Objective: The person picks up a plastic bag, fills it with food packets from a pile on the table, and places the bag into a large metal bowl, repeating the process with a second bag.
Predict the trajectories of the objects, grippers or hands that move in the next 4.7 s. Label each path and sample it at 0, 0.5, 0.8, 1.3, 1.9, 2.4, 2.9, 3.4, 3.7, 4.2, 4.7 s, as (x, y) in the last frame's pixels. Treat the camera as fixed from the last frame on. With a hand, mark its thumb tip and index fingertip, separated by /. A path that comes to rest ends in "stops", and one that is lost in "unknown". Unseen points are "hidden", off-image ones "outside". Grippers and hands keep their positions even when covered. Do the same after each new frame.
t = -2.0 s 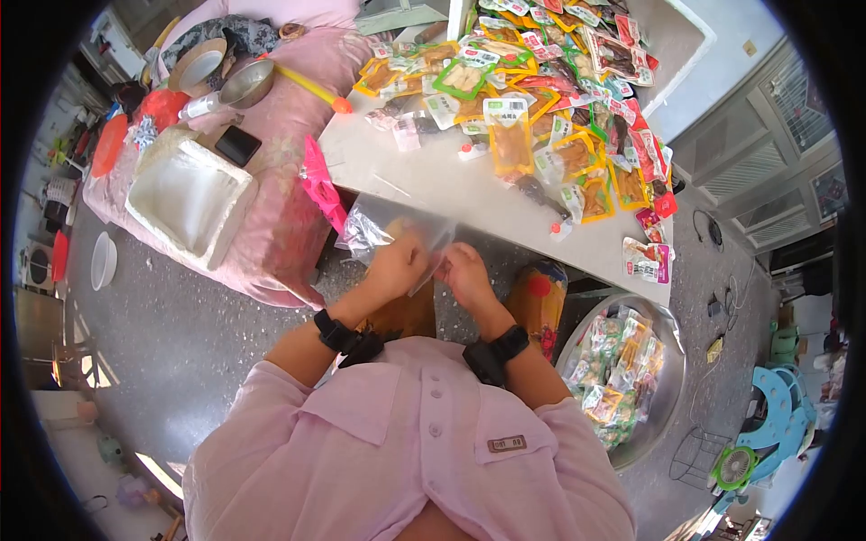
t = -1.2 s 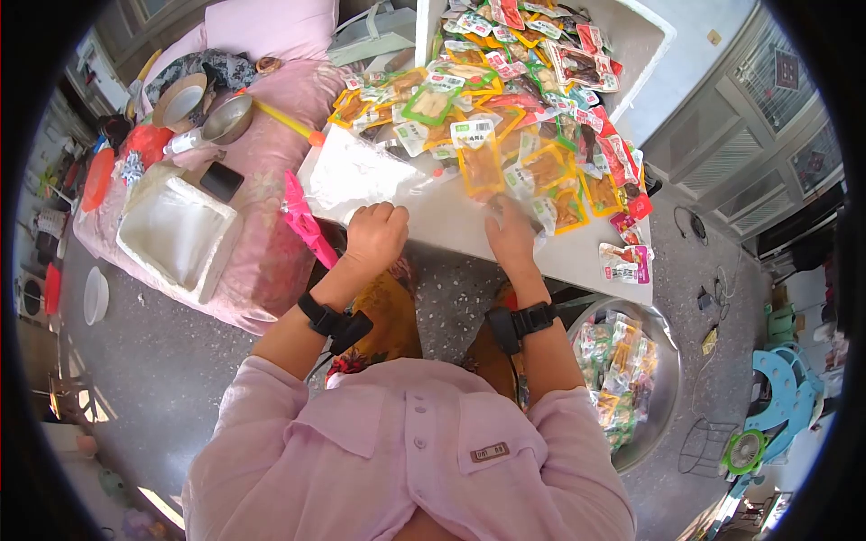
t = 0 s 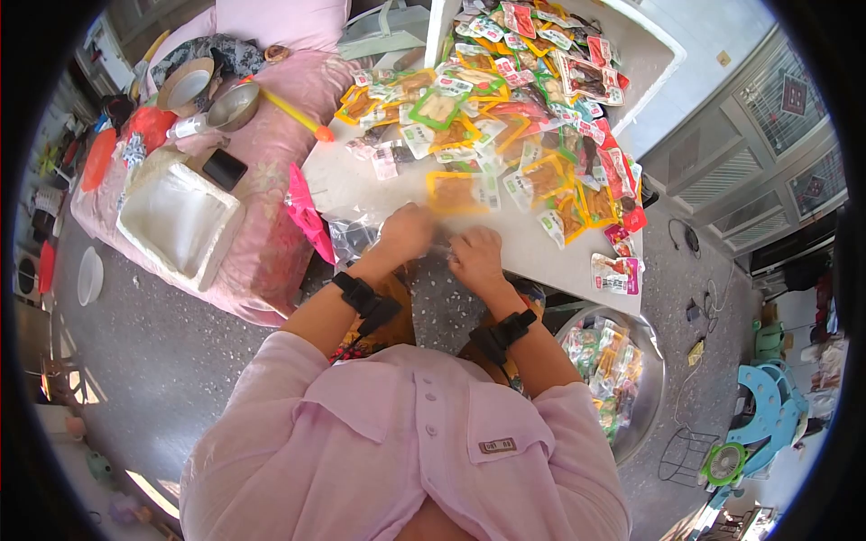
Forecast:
clear plastic zip bag: (372, 233) (364, 205) (355, 207) (363, 207) (360, 204) (357, 200) (355, 203) (353, 196) (366, 200) (399, 195) (397, 196)
dark snack packet with red and white label: (441, 238) (426, 226) (414, 214) (414, 226) (360, 208) (349, 207) (350, 207) (345, 202) (361, 203) (389, 197) (386, 198)
yellow snack packet: (461, 192) (464, 201) (463, 203) (460, 202) (460, 202) (464, 202) (516, 212) stops
left hand: (427, 223)/(423, 223) (416, 222)/(415, 220) (403, 219)/(401, 216) (401, 227)/(401, 223) (397, 229)/(397, 225) (397, 222)/(398, 218) (398, 217)/(397, 214) (393, 202)/(391, 198) (418, 210)/(415, 206) (439, 224)/(440, 219) (433, 228)/(434, 222)
right hand: (457, 258)/(455, 245) (441, 245)/(442, 232) (429, 241)/(441, 215) (444, 242)/(447, 235) (404, 224)/(401, 227) (434, 210)/(439, 198) (434, 191)/(438, 188) (407, 208)/(413, 204) (421, 215)/(422, 221) (447, 206)/(442, 207) (598, 179)/(604, 181)

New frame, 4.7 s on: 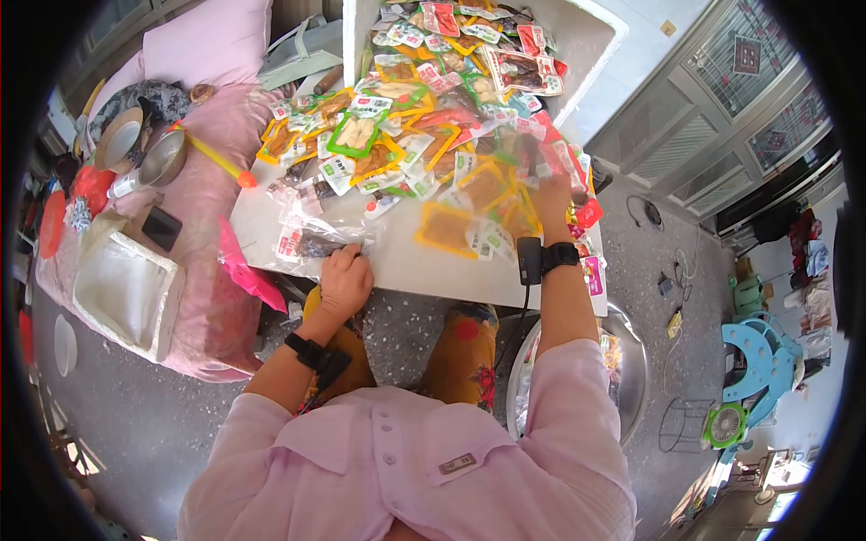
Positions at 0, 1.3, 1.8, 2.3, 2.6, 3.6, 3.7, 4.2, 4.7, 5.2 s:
clear plastic zip bag: (322, 241) (311, 237) (306, 248) (299, 257) (298, 252) (305, 253) (301, 253) (313, 243) stops
dark snack packet with red and white label: (311, 245) (307, 243) (301, 250) (294, 261) (293, 253) (291, 264) (290, 263) (302, 253) stops
dark meat packet with red and white label: hidden (517, 156) (480, 216) (402, 297) (383, 284) (310, 250) (306, 247) (314, 238) (316, 233) (312, 231)
left hand: (365, 268)/(366, 262) (366, 272)/(363, 267) (357, 272)/(356, 268) (354, 282)/(354, 273) (352, 287)/(352, 275) (349, 293)/(350, 282) (345, 291)/(345, 278) (357, 274)/(359, 264) stops
right hand: (542, 180)/(549, 181) (514, 161)/(519, 163) (500, 221)/(499, 221) (406, 276)/(404, 276) (385, 265)/(384, 267) (363, 254)/(360, 254) (358, 255)/(355, 255) (365, 256)/(360, 256) (488, 152)/(492, 144) (473, 129)/(473, 123)

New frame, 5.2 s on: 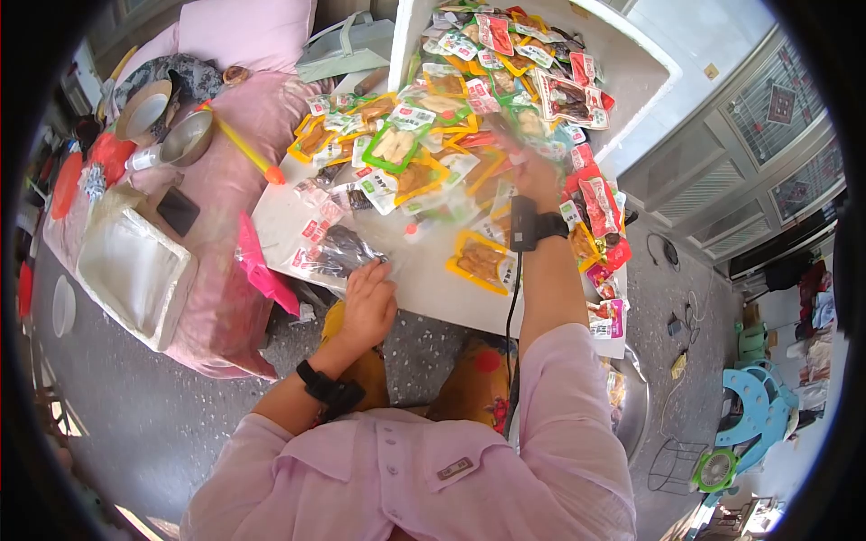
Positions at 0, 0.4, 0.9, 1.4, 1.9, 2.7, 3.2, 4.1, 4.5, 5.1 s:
clear plastic zip bag: (338, 252) (334, 251) (332, 257) (330, 265) (332, 268) (346, 286) (409, 357) (530, 402) (579, 447) (601, 433)
dark snack packet with red and white label: (327, 260) (321, 264) (317, 270) (314, 283) (301, 282) hidden hidden hidden hidden hidden
dark meat packet with red and white label: (344, 243) (340, 247) (335, 253) (331, 265) (317, 259) hidden hidden hidden hidden hidden
dark snack packet with red dot: (506, 138) (496, 171) (440, 327) (418, 319) (369, 293) (337, 297) hidden hidden hidden hidden
left hand: (389, 297)/(392, 288) (387, 298)/(390, 289) (370, 310)/(368, 305) (378, 322)/(380, 307) (371, 318)/(369, 316) (354, 325)/(355, 321) (392, 373)/(394, 371) (438, 418)/(445, 409) (391, 374)/(397, 365) (374, 365)/(378, 356)
right hand: (520, 156)/(521, 151) (525, 196)/(525, 190) (485, 345)/(485, 332) (465, 338)/(459, 320) (416, 306)/(415, 297) (407, 318)/(406, 309) (440, 353)/(423, 348) (570, 429)/(565, 423) (593, 457)/(592, 455) (584, 443)/(581, 444)

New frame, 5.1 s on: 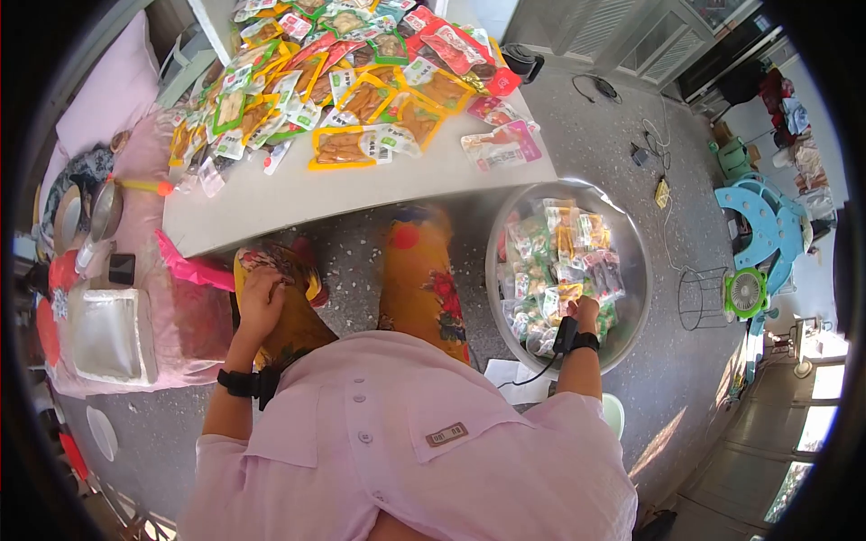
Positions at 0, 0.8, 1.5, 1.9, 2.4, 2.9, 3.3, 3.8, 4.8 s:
clear plastic zip bag: hidden (97, 338) (105, 312) (231, 282) (243, 287) (248, 287) (256, 291) (211, 268) (228, 206)
left hand: (279, 288)/(278, 278) (115, 339)/(106, 337) (110, 330)/(114, 332) (255, 317)/(256, 316) (283, 307)/(277, 301) (278, 307)/(279, 300) (283, 305)/(286, 304) (194, 278)/(185, 275) (268, 220)/(267, 222)
right hand: (579, 296)/(578, 298) (386, 237)/(383, 225) (382, 238)/(379, 229) (273, 290)/(274, 288) (280, 288)/(278, 296) (287, 287)/(285, 295) (293, 288)/(290, 294) (239, 248)/(235, 253) (363, 146)/(370, 141)

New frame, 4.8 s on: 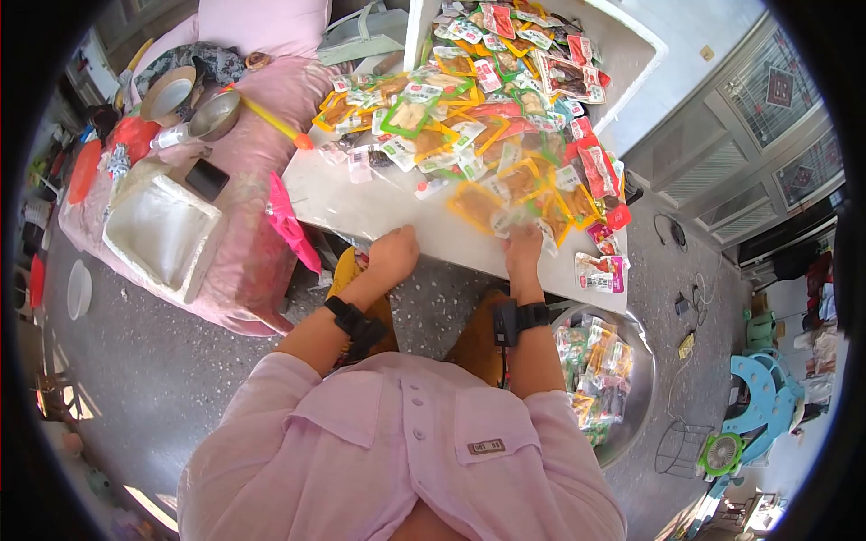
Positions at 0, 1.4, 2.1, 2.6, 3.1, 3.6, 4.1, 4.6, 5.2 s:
yellow snack packet: (484, 211) (452, 266) (452, 260) (463, 263) (450, 251) (405, 222) (390, 205) stops
yellow snack packet: (552, 219) (552, 219) (552, 219) (552, 219) (552, 219) (552, 219) (552, 219) (552, 213) (473, 250)
clear plastic zip bag: (379, 206) (372, 229) (363, 221) (361, 248) (386, 222) (395, 221) (383, 206) stops
left hand: (411, 240)/(407, 241) (418, 240)/(416, 240) (404, 234)/(403, 236) (423, 250)/(420, 249) (431, 248)/(429, 246) (434, 252)/(431, 251) (422, 245)/(421, 242) (422, 244)/(420, 242) (433, 239)/(430, 237)
right hand: (511, 223)/(516, 221) (485, 260)/(481, 252) (487, 258)/(482, 247) (493, 260)/(485, 246) (477, 247)/(474, 234) (449, 241)/(446, 240) (477, 233)/(478, 222) (546, 242)/(550, 231) (493, 260)/(488, 247)

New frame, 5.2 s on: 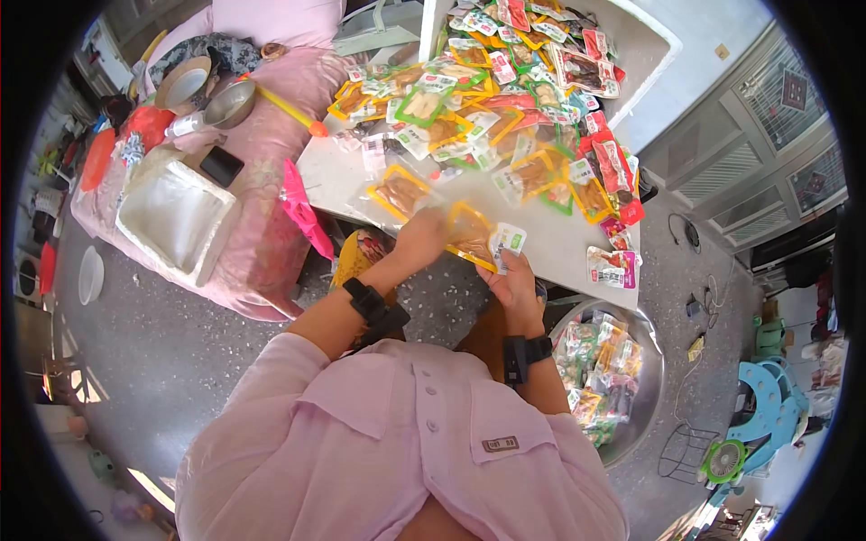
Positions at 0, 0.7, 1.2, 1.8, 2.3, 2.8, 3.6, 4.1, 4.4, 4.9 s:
yellow snack packet: (405, 193) (399, 203) (395, 206) (389, 208) (391, 204) (391, 203) (390, 209) (390, 208) (395, 213) (397, 213)
yellow snack packet: (484, 239) (430, 217) (410, 204) (404, 199) (408, 196) (405, 194) (404, 201) (406, 200) stops
yellow snack packet: (528, 176) (528, 176) (528, 176) (528, 176) (526, 171) (515, 196) (512, 249) (473, 246) (441, 222) (423, 208)
clear plastic zip bag: (396, 197) (406, 210) (405, 211) (394, 206) (396, 203) (396, 202) (396, 208) (397, 206) (407, 211) (411, 212)
left hand: (445, 227)/(442, 225) (453, 240)/(448, 238) (452, 242)/(450, 239) (441, 236)/(441, 231) (442, 235)/(441, 232) (443, 235)/(441, 232) (440, 242)/(438, 240) (447, 246)/(445, 241) stops
right hand: (504, 249)/(500, 237) (460, 236)/(454, 235) (449, 238)/(441, 237) (457, 235)/(452, 236) (504, 195)/(526, 175) (485, 227)/(508, 198) (540, 261)/(536, 251) (495, 257)/(488, 247) (462, 239)/(454, 233) (445, 236)/(440, 232)

